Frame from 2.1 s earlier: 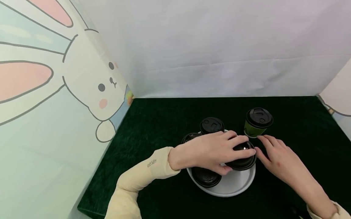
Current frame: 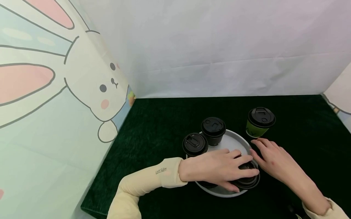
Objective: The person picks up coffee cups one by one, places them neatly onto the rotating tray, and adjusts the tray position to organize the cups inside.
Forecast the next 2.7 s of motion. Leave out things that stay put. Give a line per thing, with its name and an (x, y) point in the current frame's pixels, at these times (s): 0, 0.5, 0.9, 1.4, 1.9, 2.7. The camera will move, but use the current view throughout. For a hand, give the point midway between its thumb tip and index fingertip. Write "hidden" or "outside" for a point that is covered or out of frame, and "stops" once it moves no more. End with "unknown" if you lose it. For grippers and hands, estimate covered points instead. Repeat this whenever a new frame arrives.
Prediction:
coffee cup with glossy black lid: (242, 173) (241, 173) (241, 173) (241, 173) (241, 173) (226, 178)
black coffee cup with black lid: (213, 131) (213, 131) (213, 131) (213, 131) (214, 131) (227, 132)
small green coffee cup with black lid: (195, 145) (195, 145) (195, 145) (195, 145) (196, 148) (203, 138)
green coffee cup with black lid: (207, 184) (207, 184) (207, 184) (207, 184) (210, 173) (201, 163)
left hand: (251, 185) (249, 176) (222, 138) (192, 120) (191, 117) (190, 112)
right hand: (254, 148) (251, 148) (248, 145) (246, 144) (244, 144) (255, 162)

